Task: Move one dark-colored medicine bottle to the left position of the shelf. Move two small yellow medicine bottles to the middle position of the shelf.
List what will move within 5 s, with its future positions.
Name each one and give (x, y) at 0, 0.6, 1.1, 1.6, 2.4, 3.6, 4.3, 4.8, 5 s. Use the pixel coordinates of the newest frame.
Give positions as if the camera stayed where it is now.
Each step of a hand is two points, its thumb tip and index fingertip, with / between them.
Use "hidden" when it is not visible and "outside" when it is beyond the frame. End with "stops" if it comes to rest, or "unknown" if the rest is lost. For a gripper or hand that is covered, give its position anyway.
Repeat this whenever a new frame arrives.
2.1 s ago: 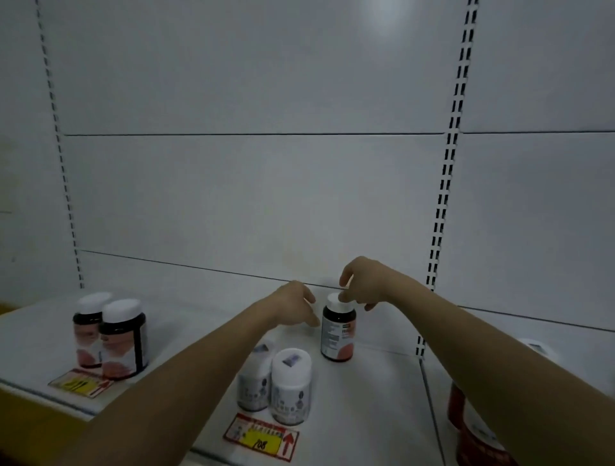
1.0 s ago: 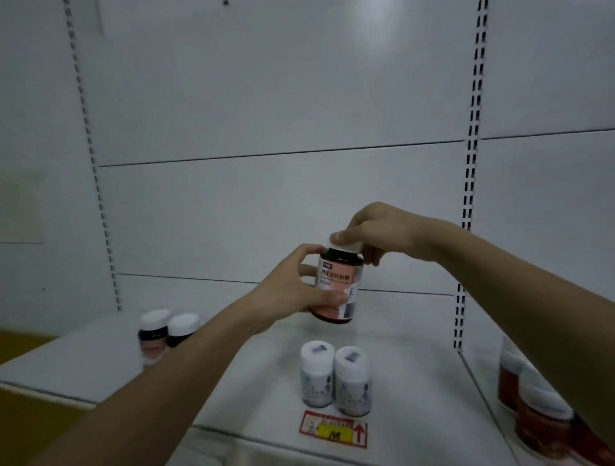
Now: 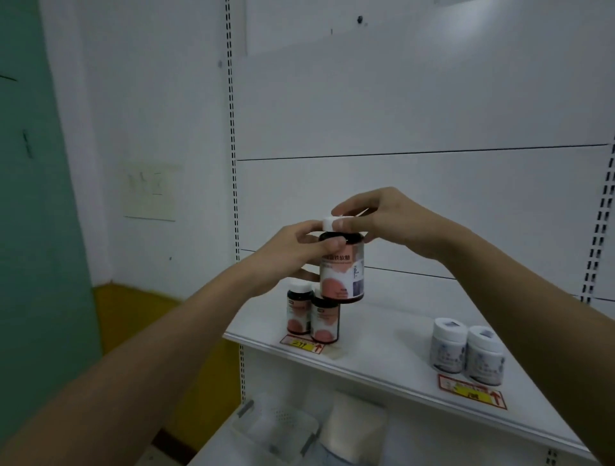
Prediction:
dark medicine bottle with pink label: (342, 261) (291, 234) (301, 258) (305, 283) (306, 283) (306, 283) hidden hidden hidden
left hand: (342, 240)/(341, 227) (293, 223)/(287, 217) (303, 251)/(303, 238) (304, 284)/(311, 272) (300, 243)/(305, 243) outside outside outside outside
right hand: (333, 221)/(331, 214) (358, 298)/(362, 309) (355, 318)/(359, 319) (353, 316)/(359, 320) (358, 304)/(366, 303) outside outside outside outside

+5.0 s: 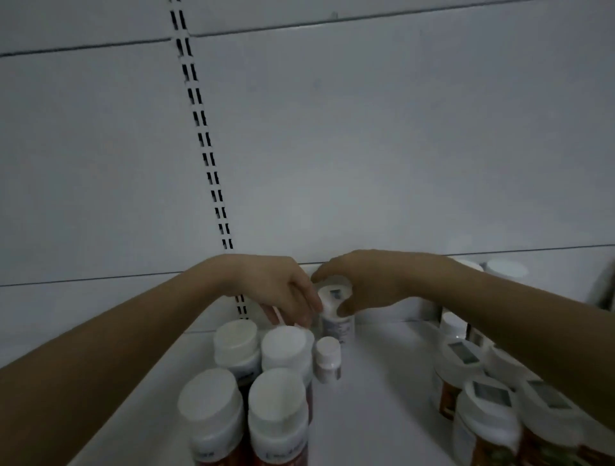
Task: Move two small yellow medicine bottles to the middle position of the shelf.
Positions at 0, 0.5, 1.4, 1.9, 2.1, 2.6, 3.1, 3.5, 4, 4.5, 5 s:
small yellow-label medicine bottle: hidden (306, 342) (315, 277) outside hidden hidden outside outside outside outside outside
small yellow-label medicine bottle: (328, 359) (328, 360) (390, 276) outside hidden hidden outside outside outside outside outside
left hand: (308, 321)/(322, 312) (296, 338)/(315, 332) (334, 259)/(343, 247) outside unknown
right hand: (334, 309)/(308, 276) (326, 362)/(321, 338) (402, 258)/(376, 244) outside unknown

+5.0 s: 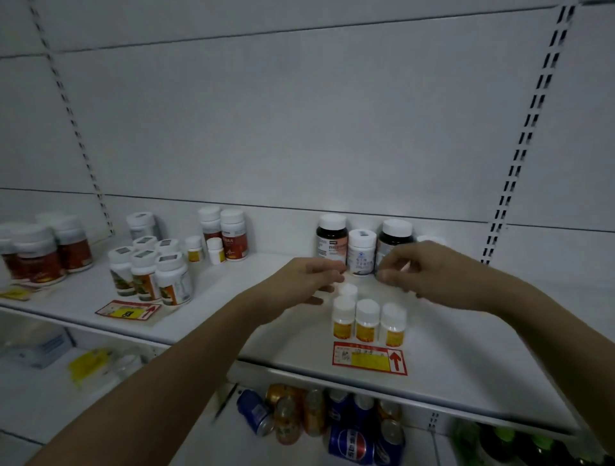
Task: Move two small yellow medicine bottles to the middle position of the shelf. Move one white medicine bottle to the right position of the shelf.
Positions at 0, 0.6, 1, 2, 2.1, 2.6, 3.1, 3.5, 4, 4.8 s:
white medicine bottle: (143, 227) (143, 227) (143, 227) (124, 214) (102, 193) (37, 159) outside outside outside outside
left hand: (341, 272)/(347, 265) (59, 234)/(79, 224) outside (92, 193)/(107, 190) (81, 190)/(98, 180) (31, 168)/(39, 146) outside outside outside outside
right hand: (375, 274)/(377, 271) (115, 223)/(128, 238) outside (107, 203)/(123, 194) (94, 186)/(98, 175) (6, 138)/(20, 128) outside outside outside outside

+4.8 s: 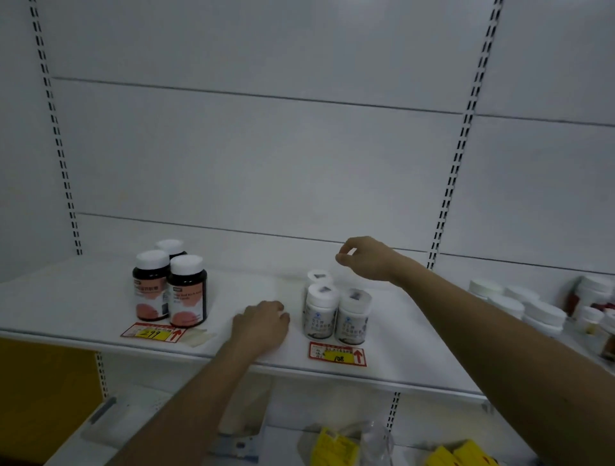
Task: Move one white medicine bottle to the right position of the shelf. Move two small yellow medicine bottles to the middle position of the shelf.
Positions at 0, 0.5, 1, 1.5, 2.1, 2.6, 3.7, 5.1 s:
small yellow-label medicine bottle: (598, 313) (598, 313) (598, 313) (598, 313) (603, 313) outside outside outside
left hand: (287, 311)/(283, 306) (486, 273)/(471, 269) outside outside (603, 319)/(592, 310) outside outside outside
right hand: (336, 253)/(339, 256) (516, 272)/(524, 296) outside outside outside/(606, 312) outside outside outside

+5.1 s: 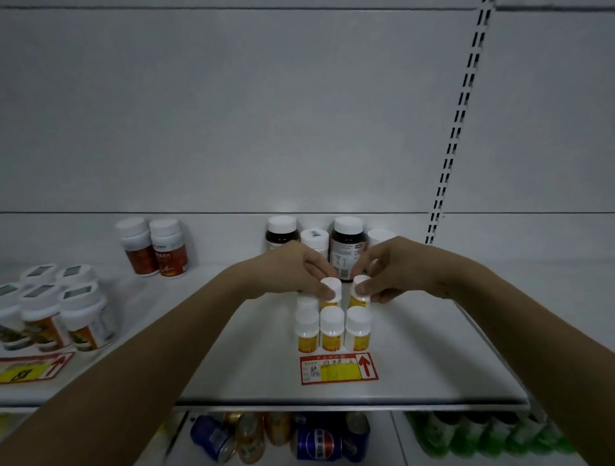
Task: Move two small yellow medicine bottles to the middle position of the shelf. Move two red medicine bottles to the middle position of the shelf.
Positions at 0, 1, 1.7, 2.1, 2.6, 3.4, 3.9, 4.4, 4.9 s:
small yellow-label medicine bottle: (331, 292) (331, 300) (331, 306) (331, 306) hidden hidden hidden hidden hidden
small yellow-label medicine bottle: (360, 292) (355, 300) (356, 307) (356, 307) hidden hidden hidden hidden hidden
red medicine bottle with white cap: (138, 247) (138, 247) (138, 247) (138, 247) (138, 247) (141, 245) (136, 247) (121, 240) outside
red medicine bottle with white cap: (169, 248) (169, 248) (169, 248) (169, 248) (169, 248) (166, 247) (169, 248) (160, 232) outside
left hand: (333, 295)/(338, 279) (331, 290)/(340, 286) (259, 203)/(264, 208) (120, 211)/(131, 213) (20, 213)/(40, 214) (119, 235)/(136, 218) (132, 237)/(139, 218) (119, 226)/(115, 212) outside
right hand: (357, 291)/(352, 277) (358, 294)/(349, 293) (330, 185)/(329, 213) (219, 188)/(230, 214) (104, 186)/(111, 204) (145, 230)/(158, 218) (148, 234)/(159, 224) (147, 209)/(145, 196) outside

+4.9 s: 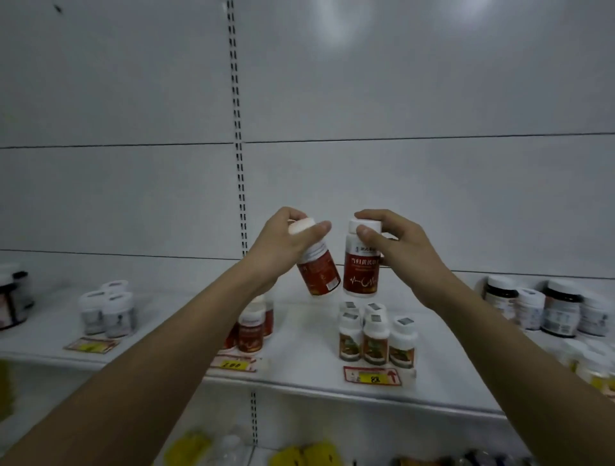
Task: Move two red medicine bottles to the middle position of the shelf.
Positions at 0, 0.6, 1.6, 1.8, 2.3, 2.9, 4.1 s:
red medicine bottle with white cap: (314, 258) (165, 315) (219, 234) (220, 236) (233, 261) (242, 275) (225, 273)
red medicine bottle with white cap: (362, 258) (245, 282) (283, 246) (275, 243) (264, 266) (257, 278) (251, 277)
left hand: (328, 221)/(312, 224) (195, 243)/(205, 258) (235, 210)/(231, 209) (239, 215)/(234, 214) (254, 250)/(249, 246) (252, 267)/(260, 276) (258, 209)/(263, 217)
right hand: (363, 224)/(356, 215) (254, 227)/(247, 212) (285, 219)/(284, 213) (282, 223)/(282, 216) (270, 257)/(276, 249) (263, 281)/(264, 274) (280, 225)/(280, 238)

